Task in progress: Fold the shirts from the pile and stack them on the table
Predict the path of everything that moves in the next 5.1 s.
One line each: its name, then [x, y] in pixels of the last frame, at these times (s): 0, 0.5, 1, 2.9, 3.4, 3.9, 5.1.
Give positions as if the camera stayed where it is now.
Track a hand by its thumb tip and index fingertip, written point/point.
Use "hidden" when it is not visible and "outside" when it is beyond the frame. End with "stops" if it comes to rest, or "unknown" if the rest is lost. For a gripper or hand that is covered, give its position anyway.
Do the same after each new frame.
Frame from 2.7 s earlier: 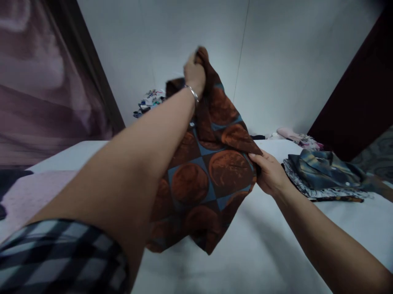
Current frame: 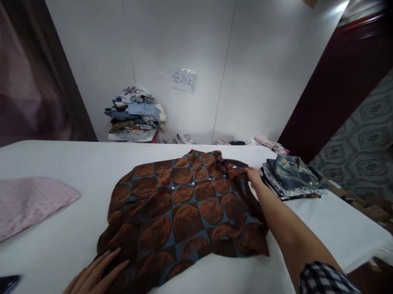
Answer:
brown and blue circle-patterned shirt: hidden [186, 212] [191, 207] [191, 221] [176, 193] [176, 189] [188, 204]

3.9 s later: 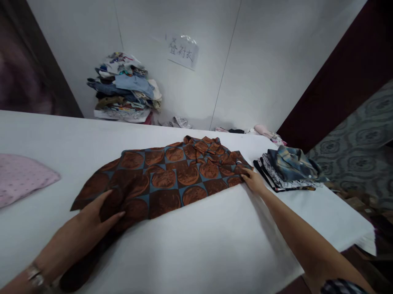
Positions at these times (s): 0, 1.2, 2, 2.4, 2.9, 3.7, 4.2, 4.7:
brown and blue circle-patterned shirt: [169, 176] [181, 192] [183, 194] [177, 190] [176, 185] [181, 177] [187, 184] [186, 182]
left hand: [118, 208]/[111, 191] [59, 217]/[58, 203] [15, 263]/[46, 232] [118, 200]/[122, 195] [117, 188]/[121, 185] [224, 158]/[221, 157] [198, 100]/[196, 98] unknown
right hand: [241, 175]/[239, 171] [259, 195]/[262, 199] unknown

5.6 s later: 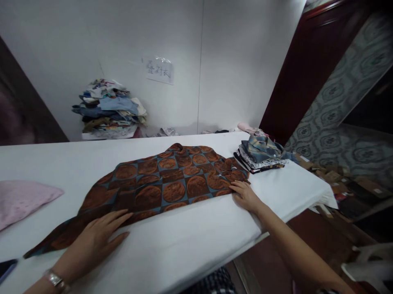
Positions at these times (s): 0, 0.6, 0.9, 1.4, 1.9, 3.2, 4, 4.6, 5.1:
brown and blue circle-patterned shirt: [166, 184] [170, 185] [171, 198] [166, 204] [164, 201] [169, 196] [161, 206] [162, 199] [167, 199]
left hand: [125, 230]/[132, 213] [107, 223]/[121, 219] [91, 250]/[115, 238] [127, 245]/[132, 225] [130, 222]/[137, 211] [123, 202]/[122, 197] [136, 224]/[138, 205] [131, 192]/[132, 182] [125, 169]/[127, 171]
right hand: [234, 194]/[228, 187] [244, 187]/[235, 185] [251, 198]/[241, 196] [196, 163]/[191, 164] [207, 180]/[203, 180] [212, 181]/[209, 177] [169, 156]/[163, 152] [185, 126]/[186, 129] [201, 125]/[204, 128]

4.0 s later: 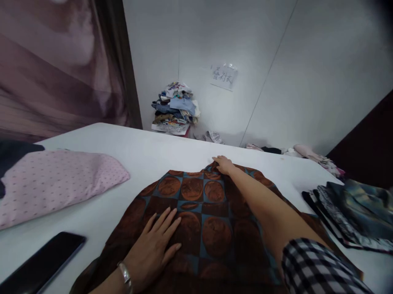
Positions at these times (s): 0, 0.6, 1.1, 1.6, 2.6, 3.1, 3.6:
brown and blue circle-patterned shirt: [203, 229] [206, 221] [213, 225] [219, 256] [219, 252] [225, 249] [212, 272]
left hand: [178, 244]/[183, 219] [180, 200]/[182, 187] [179, 170]/[179, 171] [158, 230]/[163, 236] [139, 243]/[148, 243] [149, 208]/[145, 209] [128, 212]/[126, 212]
right hand: [218, 167]/[213, 160] [245, 138]/[245, 141] [275, 144]/[279, 149] outside unknown

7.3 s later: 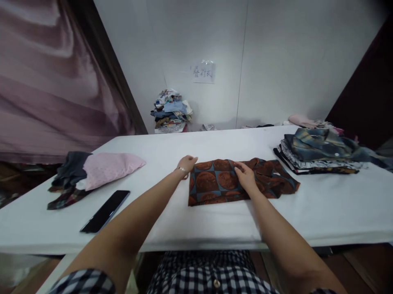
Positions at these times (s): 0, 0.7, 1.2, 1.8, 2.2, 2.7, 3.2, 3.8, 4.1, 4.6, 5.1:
brown and blue circle-patterned shirt: [236, 180] [225, 183] [221, 185] [238, 176] [241, 179] [241, 180] [236, 180] [237, 182] [236, 182] [236, 146] [222, 187]
left hand: [202, 160]/[199, 164] [189, 177]/[187, 177] [190, 179]/[187, 178] [227, 153]/[222, 148] [229, 181]/[229, 178] [225, 164]/[224, 161] [217, 162]/[217, 163] [236, 165]/[232, 157] [242, 167]/[240, 161] [223, 142]/[221, 126] [202, 192]/[200, 177]
right hand: [236, 167]/[233, 163] [225, 178]/[222, 178] [213, 187]/[213, 178] [256, 169]/[248, 168] [254, 185]/[258, 174] [251, 181]/[261, 174] [240, 184]/[249, 174] [254, 196]/[255, 197] [247, 183]/[246, 186] [250, 162]/[252, 158] [248, 206]/[242, 200]

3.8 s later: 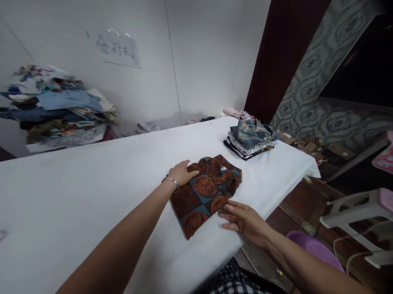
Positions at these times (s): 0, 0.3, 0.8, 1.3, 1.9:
brown and blue circle-patterned shirt: [204, 193] [203, 192] [196, 156] [190, 210] [192, 210]
left hand: [197, 172]/[190, 163] [204, 172]/[199, 165] [178, 154]/[169, 133] [164, 233]/[155, 210] [178, 226]/[174, 211]
right hand: [227, 205]/[226, 202] [216, 191]/[215, 194] [216, 171]/[217, 165] [223, 218]/[216, 213] [220, 208]/[215, 200]

